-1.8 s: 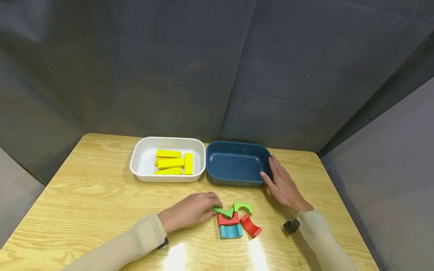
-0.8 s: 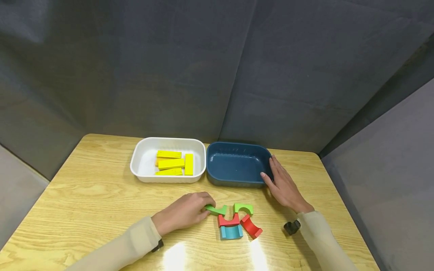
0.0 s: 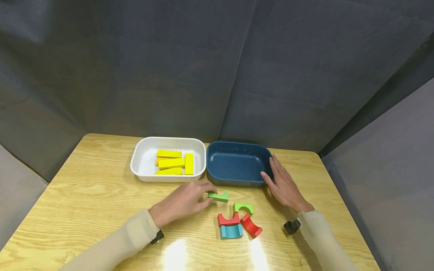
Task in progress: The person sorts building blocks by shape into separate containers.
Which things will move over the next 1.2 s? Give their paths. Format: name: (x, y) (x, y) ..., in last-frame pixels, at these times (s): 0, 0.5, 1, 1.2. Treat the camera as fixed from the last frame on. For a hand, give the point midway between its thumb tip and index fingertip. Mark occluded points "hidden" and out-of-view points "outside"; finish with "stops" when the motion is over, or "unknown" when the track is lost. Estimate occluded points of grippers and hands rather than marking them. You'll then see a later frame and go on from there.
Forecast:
green arch block: (218, 197) (224, 182) (228, 171) (228, 170)
left hand: (221, 195) (227, 183) (230, 171) (230, 169)

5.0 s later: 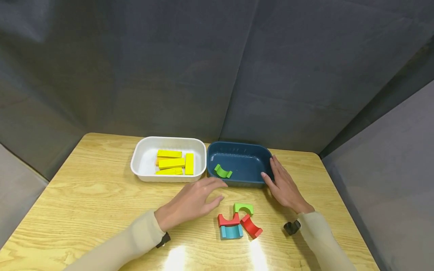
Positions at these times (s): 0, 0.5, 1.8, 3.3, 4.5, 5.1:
red arch block: (229, 221) (229, 221) (230, 220) (231, 219) (229, 207) (231, 189)
left hand: (232, 191) (233, 206) (240, 216) (236, 219) (235, 206) (237, 189)

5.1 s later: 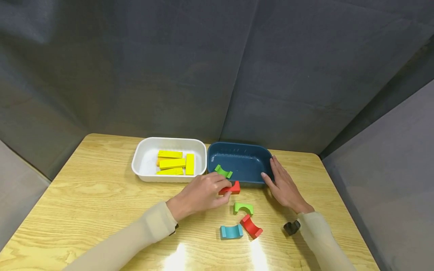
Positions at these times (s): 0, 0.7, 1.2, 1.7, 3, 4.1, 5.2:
red arch block: (231, 189) (233, 169) (234, 163) (236, 160) (232, 164) stops
left hand: (237, 189) (239, 170) (240, 164) (241, 161) (241, 159) (239, 165) (243, 191)

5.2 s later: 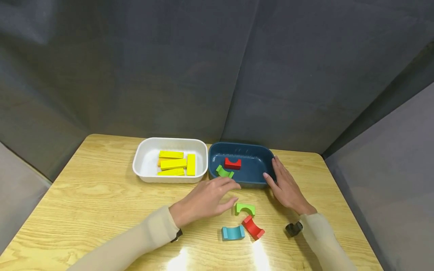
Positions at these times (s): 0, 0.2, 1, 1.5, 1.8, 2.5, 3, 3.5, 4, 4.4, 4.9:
blue arch block: (233, 233) (233, 233) (233, 233) (233, 233) (233, 233) (234, 234) (234, 234) (236, 233) (237, 232) (237, 226) (238, 214)
left hand: (245, 192) (244, 197) (242, 221) (239, 224) (238, 227) (236, 234) (234, 234) (235, 233) (237, 232) (238, 228) (239, 216)

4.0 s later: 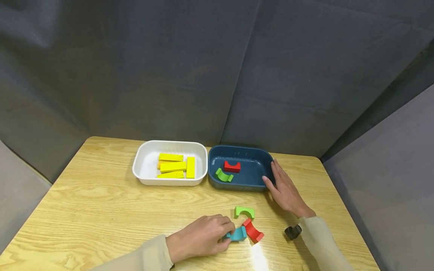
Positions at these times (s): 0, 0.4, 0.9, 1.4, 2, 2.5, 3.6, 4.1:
blue arch block: (236, 235) (236, 229) (237, 217) (239, 201) (240, 184) (241, 177) (245, 172) (244, 172)
left hand: (236, 234) (237, 230) (239, 219) (240, 203) (242, 187) (244, 179) (248, 173) (248, 172)

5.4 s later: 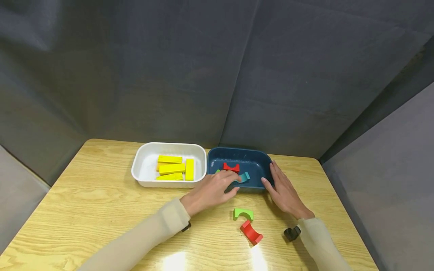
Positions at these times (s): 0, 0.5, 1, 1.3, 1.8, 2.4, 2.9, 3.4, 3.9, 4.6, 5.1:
left hand: (245, 184) (244, 195) (246, 208) (247, 212) (246, 212) (248, 211) (249, 212) (250, 211) (249, 212) (250, 210) (249, 206)

